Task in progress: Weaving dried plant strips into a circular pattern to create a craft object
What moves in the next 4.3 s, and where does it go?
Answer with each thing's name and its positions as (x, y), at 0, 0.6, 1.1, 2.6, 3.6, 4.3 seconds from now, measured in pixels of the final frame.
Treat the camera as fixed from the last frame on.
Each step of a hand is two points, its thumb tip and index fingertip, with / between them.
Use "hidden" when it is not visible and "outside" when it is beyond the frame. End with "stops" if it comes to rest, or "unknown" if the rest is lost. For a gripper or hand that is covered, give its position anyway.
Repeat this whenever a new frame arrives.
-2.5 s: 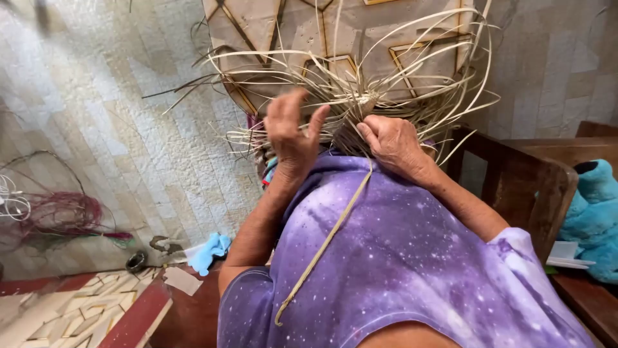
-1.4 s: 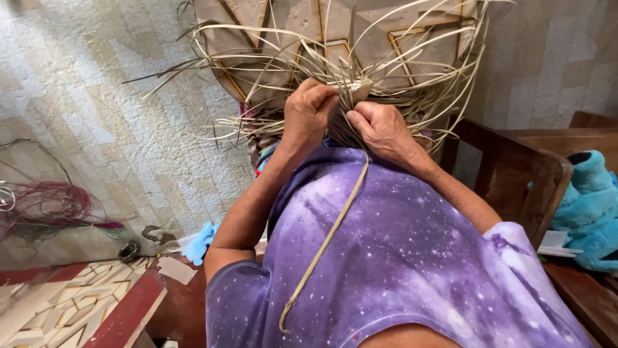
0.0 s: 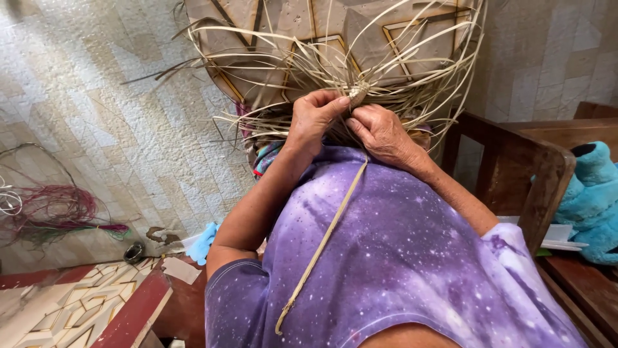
woven piece with loose radiating strips: (354, 95) (348, 93) (347, 91) (341, 103) (342, 102) (349, 103)
left hand: (349, 99)/(344, 96) (349, 99)/(343, 95) (346, 93)/(342, 98) (333, 110)/(333, 107) (345, 112)/(344, 110) (344, 105)/(344, 106)
right hand: (347, 119)/(358, 128) (351, 97)/(341, 86) (331, 146)/(316, 112) (352, 103)/(348, 100) (338, 132)/(339, 127) (352, 121)/(352, 118)

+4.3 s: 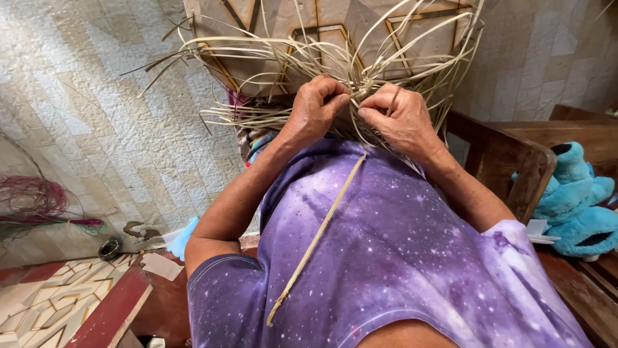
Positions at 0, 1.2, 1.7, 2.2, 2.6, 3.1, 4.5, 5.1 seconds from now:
woven piece with loose radiating strips: (355, 94) (358, 91) (362, 94) (358, 94) (366, 92) (360, 89) (364, 82) (364, 80)
left hand: (349, 96)/(349, 97) (350, 93)/(352, 98) (356, 101)/(351, 102) (353, 103)/(349, 103) (353, 102)/(349, 107) (355, 95)/(358, 92) (356, 73)/(350, 87) (319, 24)/(323, 31)
right hand: (358, 113)/(358, 109) (352, 108)/(355, 107) (359, 116)/(359, 115) (367, 99)/(356, 86) (374, 93)/(368, 80) (367, 78)/(360, 81) (357, 111)/(372, 82) (350, 112)/(350, 113)

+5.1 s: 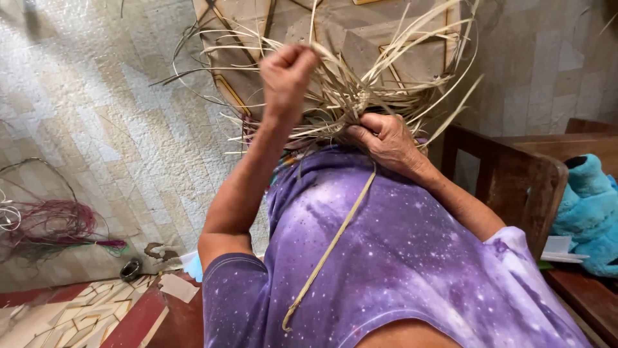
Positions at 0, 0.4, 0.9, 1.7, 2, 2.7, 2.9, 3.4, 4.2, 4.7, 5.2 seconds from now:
woven piece with loose radiating strips: (359, 101) (360, 100) (357, 100) (357, 109) (358, 113) (355, 113) (354, 113) (352, 117) (358, 104) stops
left hand: (316, 55)/(320, 60) (272, 65)/(264, 75) (348, 104)/(341, 101) (359, 111)/(353, 116) (360, 115)/(352, 119) (346, 105)/(345, 120) (353, 113)/(344, 119) (349, 129)/(343, 130) (274, 54)/(285, 65) (267, 10)/outside outside
right hand: (348, 129)/(349, 130) (349, 123)/(373, 135) (341, 123)/(347, 129) (354, 117)/(356, 101) (356, 120)/(362, 110) (352, 125)/(354, 98) (349, 126)/(360, 110) (348, 122)/(358, 113) (369, 40)/(367, 38) outside outside

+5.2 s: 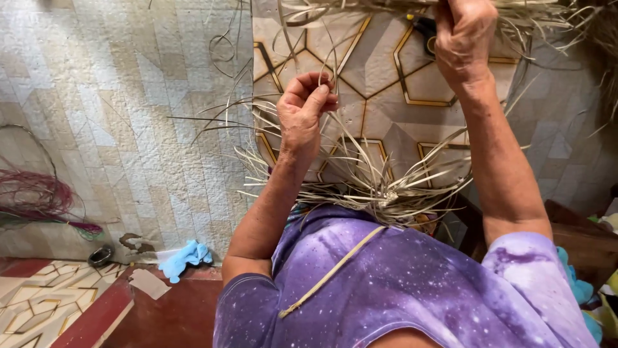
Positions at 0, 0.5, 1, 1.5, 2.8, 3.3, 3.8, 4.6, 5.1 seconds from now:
tied bundle of dried strips: (425, 8) (412, 26) (408, 30) (409, 34) hidden (390, 24) (436, 27) (415, 24) (409, 27)
left hand: (325, 87)/(324, 76) (303, 66)/(294, 47) (335, 30)/(332, 38) (298, 50)/(299, 69) (228, 67)/(225, 75) (169, 93)/(174, 103) (387, 34)/(399, 10) (363, 52)/(386, 25) (389, 60)/(385, 29)
right hand: (439, 5)/outside (433, 21)/(424, 23) (435, 36)/(423, 27) (436, 44)/(423, 32) unknown

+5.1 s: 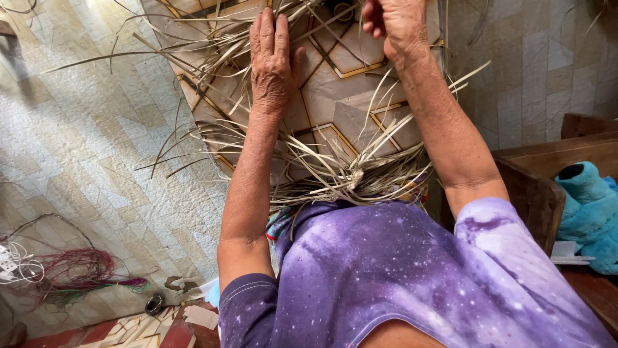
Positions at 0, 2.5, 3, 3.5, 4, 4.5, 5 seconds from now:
single dried plant strip: hidden hidden hidden hidden (408, 165) (355, 218) (311, 202)
left hand: (301, 45)/(282, 18) (303, 44)/(289, 17) (303, 42)/(288, 15) (302, 45)/(284, 16) (389, 199)/(380, 167) (367, 227)/(362, 228) (254, 261)/(255, 268)

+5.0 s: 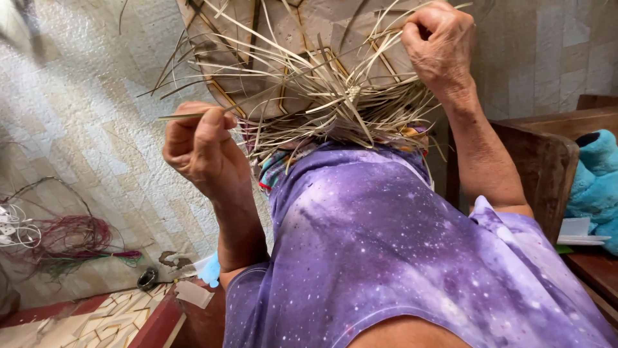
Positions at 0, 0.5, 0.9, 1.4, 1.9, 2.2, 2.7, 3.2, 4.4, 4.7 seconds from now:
single dried plant strip: (290, 85) (322, 83) (338, 84) (351, 88) (356, 72) (355, 90) (284, 121) (370, 88) (319, 93) (328, 104)
left hand: (216, 113)/(217, 123) (275, 103)/(273, 101) (340, 86)/(335, 89) (328, 90)/(334, 84) (349, 71)/(356, 69) (334, 75)/(337, 77) (225, 93)/(231, 89) (322, 79)/(325, 82) (299, 93)/(296, 93) (332, 117)/(317, 116)
right hand: (415, 27)/(411, 36) (374, 62)/(369, 67) (339, 89)/(350, 89) (368, 58)/(360, 91) (357, 73)/(363, 69) (371, 96)/(374, 101) (427, 86)/(423, 62) (330, 83)/(335, 82) (341, 91)/(354, 78) (354, 105)/(350, 83)

